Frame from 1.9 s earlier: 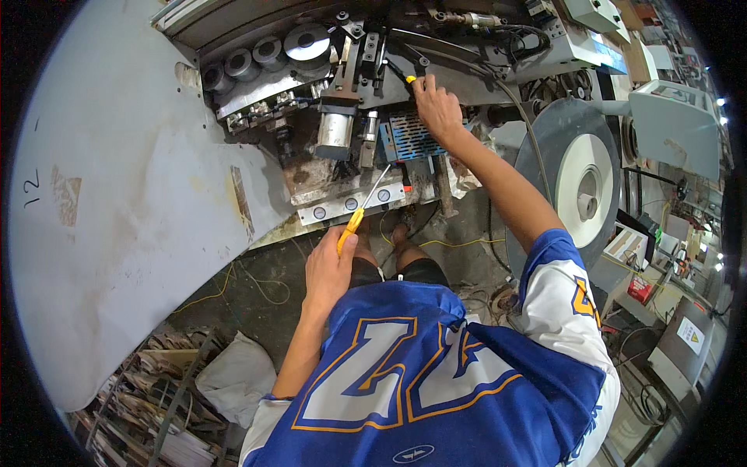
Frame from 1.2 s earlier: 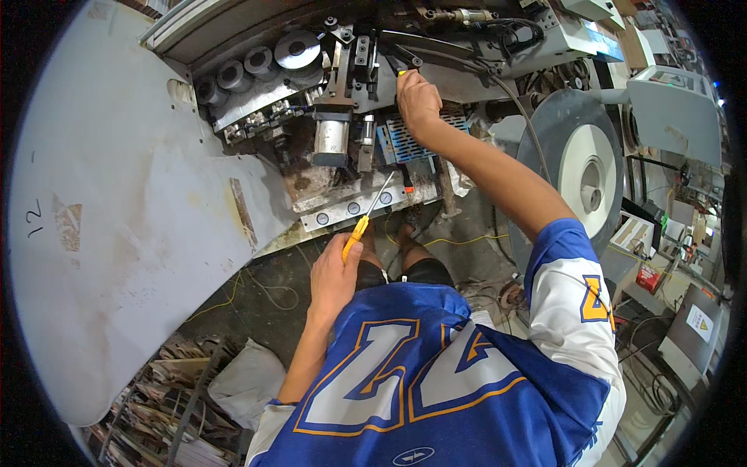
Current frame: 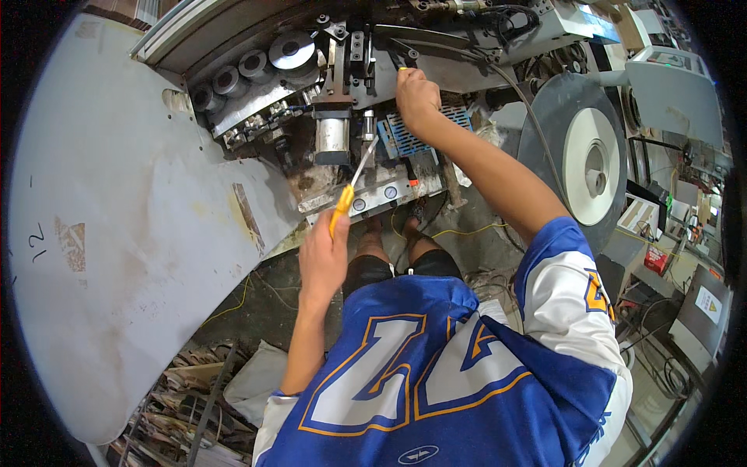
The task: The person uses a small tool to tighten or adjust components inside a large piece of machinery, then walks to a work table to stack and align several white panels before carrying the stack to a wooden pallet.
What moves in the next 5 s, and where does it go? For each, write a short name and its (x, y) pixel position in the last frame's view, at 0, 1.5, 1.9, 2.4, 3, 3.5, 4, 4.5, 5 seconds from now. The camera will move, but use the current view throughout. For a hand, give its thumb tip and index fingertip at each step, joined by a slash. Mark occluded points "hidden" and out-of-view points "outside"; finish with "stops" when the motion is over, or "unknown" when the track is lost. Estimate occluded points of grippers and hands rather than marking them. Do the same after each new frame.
yellow air blow gun: (343, 204) (414, 90) (305, 105) (320, 62) (321, 59) (308, 72) (306, 143) (332, 194) (311, 202)
yellow and black utility knife: (403, 69) (440, 142) (467, 158) (470, 200) (464, 212) (470, 205) (508, 106) (527, 135) (499, 130)
left hand: (345, 214)/(339, 215) (433, 100)/(388, 114) (314, 107)/(293, 131) (322, 70)/(312, 84) (315, 74)/(311, 79) (304, 87)/(295, 94) (309, 154)/(297, 163) (340, 200)/(327, 200) (321, 199)/(302, 197)
right hand: (408, 86)/(413, 68) (435, 130)/(431, 137) (454, 146)/(456, 156) (458, 195)/(463, 202) (458, 203)/(456, 211) (463, 198)/(465, 201) (483, 100)/(505, 91) (512, 130)/(525, 122) (490, 134)/(497, 125)

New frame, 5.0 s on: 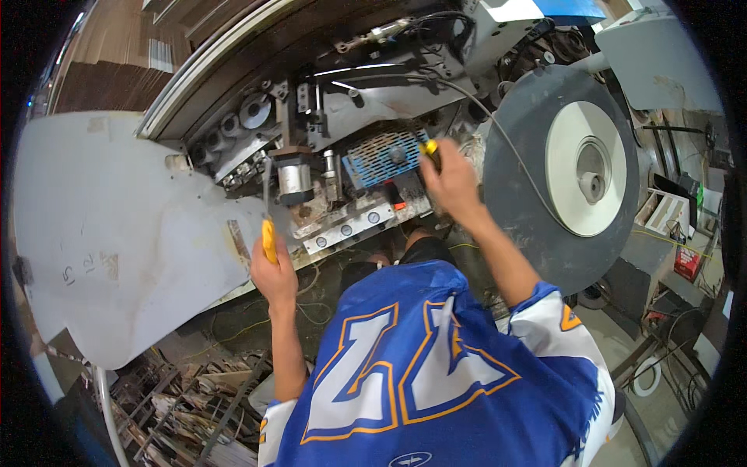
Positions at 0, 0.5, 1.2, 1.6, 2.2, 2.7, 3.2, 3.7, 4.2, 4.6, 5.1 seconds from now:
yellow air blow gun: (268, 237) (270, 285) (260, 308) (279, 342) (285, 304) (276, 263) (388, 212) (509, 245) (524, 252) (497, 209) (476, 196)
yellow and black utility knife: (432, 153) (502, 199) (508, 219) (508, 219) (508, 219) (508, 219) (508, 219) (508, 219) (484, 191) (271, 121) (291, 83)
left hand: (273, 234)/(265, 232) (279, 276)/(273, 275) (261, 300)/(256, 297) (279, 333)/(278, 331) (291, 297)/(289, 297) (282, 260)/(278, 264) (381, 227)/(375, 202) (488, 219)/(485, 209) (481, 207)/(475, 188) (273, 135)/(262, 130) (293, 94)/(283, 83)
right hand: (426, 158)/(435, 147) (492, 202)/(506, 194) (284, 117)/(302, 38) (385, 75)/(392, 54) (404, 71)/(395, 56) (408, 74)/(390, 54) (405, 239)/(408, 207) (532, 251)/(518, 237) (523, 242)/(522, 237) (489, 201)/(490, 195) (464, 189)/(464, 184)

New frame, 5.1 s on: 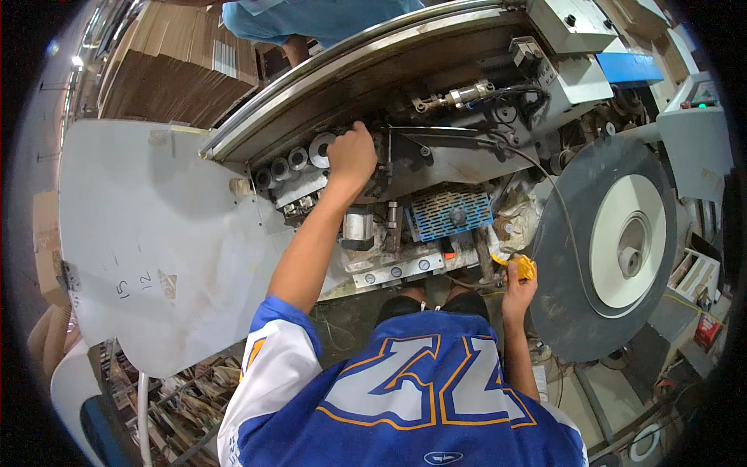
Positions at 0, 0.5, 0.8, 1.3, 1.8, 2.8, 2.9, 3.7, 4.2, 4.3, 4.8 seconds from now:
yellow air blow gun: (523, 267) (521, 258) (518, 256) (519, 252) (508, 248) (492, 245) (488, 243) (451, 243) (446, 262) (445, 268) (442, 169)
yellow and black utility knife: (364, 131) (362, 130) (360, 129) (360, 131) (359, 134) (392, 238) (405, 242) (402, 273) (336, 177) (342, 177) (325, 218)
left hand: (365, 142)/(356, 129) (361, 145)/(355, 136) (358, 134)/(343, 123) (366, 124)/(355, 117) (353, 135)/(344, 130) (388, 248)/(391, 241) (400, 255)/(399, 246) (400, 285)/(392, 275) (343, 190)/(338, 192) (347, 186)/(343, 190) (327, 225)/(326, 229)
right hand: (513, 260)/(514, 254) (512, 250)/(512, 248) (509, 249)/(509, 246) (509, 245)/(509, 242) (498, 243)/(500, 240) (484, 238)/(483, 234) (478, 236)/(477, 231) (426, 239)/(446, 227) (433, 254)/(442, 246) (430, 259)/(438, 252) (425, 172)/(442, 182)

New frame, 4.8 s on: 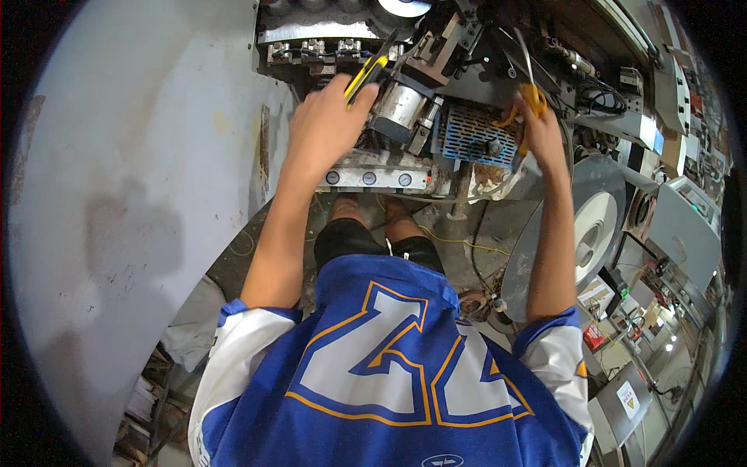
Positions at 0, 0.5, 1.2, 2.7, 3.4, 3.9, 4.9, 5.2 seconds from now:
yellow air blow gun: (529, 103) (513, 44) (513, 41) (527, 52) (447, 53) (451, 25) (477, 89) (475, 153)
yellow and black utility knife: (365, 76) (334, 136) (414, 34) (406, 36) (354, 103) (320, 130) (354, 130) (471, 179)
left hand: (374, 86)/(350, 92) (339, 144)/(325, 147) (418, 49)/(391, 46) (406, 49)/(386, 35) (362, 111)/(338, 104) (326, 137)/(310, 135) (367, 151)/(354, 133) (454, 205)/(452, 153)
right hand: (514, 94)/(512, 112) (498, 37)/(517, 67) (500, 40)/(521, 52) (509, 46)/(526, 71) (459, 63)/(474, 62) (457, 29)/(470, 27) (467, 74)/(466, 88) (475, 144)/(447, 136)

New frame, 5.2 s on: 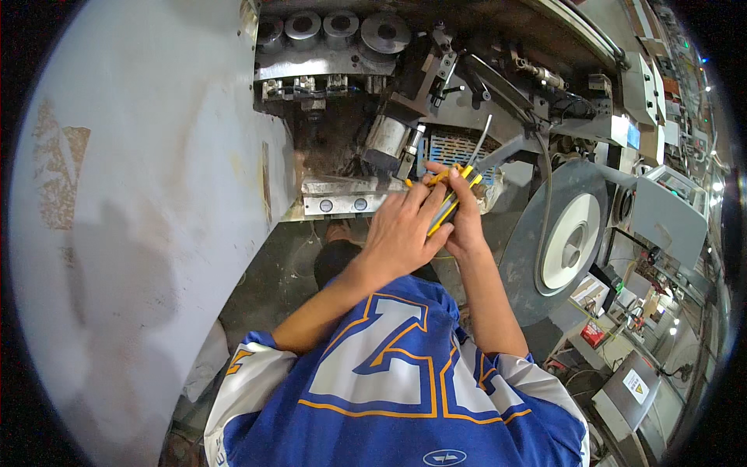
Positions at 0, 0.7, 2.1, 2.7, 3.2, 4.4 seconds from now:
yellow air blow gun: (458, 175) (440, 184) (387, 72) (387, 72) (383, 73) (397, 62)
yellow and black utility knife: (455, 198) (445, 208) (469, 235) (473, 232) (467, 232) (474, 232)
left hand: (442, 223)/(436, 177) (434, 244)/(415, 177) (390, 76)/(369, 93) (390, 80)/(365, 87) (387, 81)/(362, 90) (403, 70)/(380, 87)
right hand: (457, 167)/(431, 161) (452, 183)/(423, 156) (469, 213)/(454, 203) (472, 209)/(457, 201) (465, 208)/(447, 201) (469, 209)/(455, 201)

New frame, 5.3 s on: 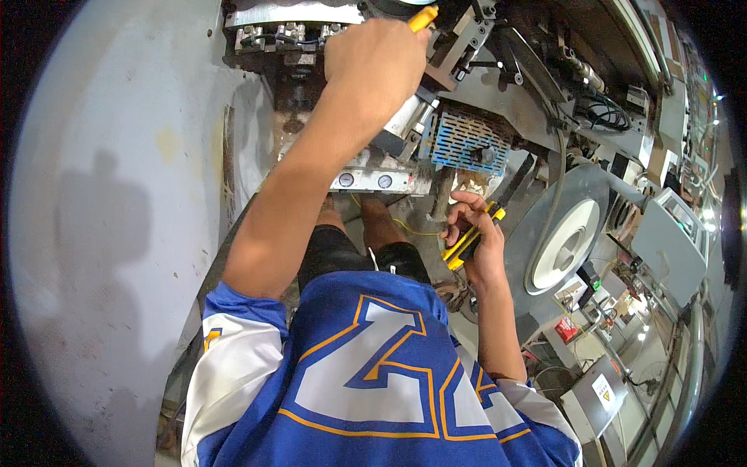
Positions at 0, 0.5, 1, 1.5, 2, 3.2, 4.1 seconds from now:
yellow air blow gun: (421, 19) (419, 19) (422, 19) (416, 21) (402, 26) (409, 23) (422, 18)
yellow and black utility knife: (474, 235) (471, 231) (469, 231) (471, 229) (482, 224) (473, 216) (463, 220)
left hand: (427, 34)/(392, 51) (426, 30)/(391, 48) (428, 30)/(396, 47) (422, 35)/(386, 51) (409, 37)/(373, 52) (413, 36)/(372, 54) (425, 29)/(388, 40)
right hand: (472, 206)/(455, 194) (468, 201)/(452, 190) (466, 201)/(450, 188) (467, 201)/(452, 189) (477, 196)/(462, 185) (466, 188)/(452, 177) (465, 188)/(448, 183)

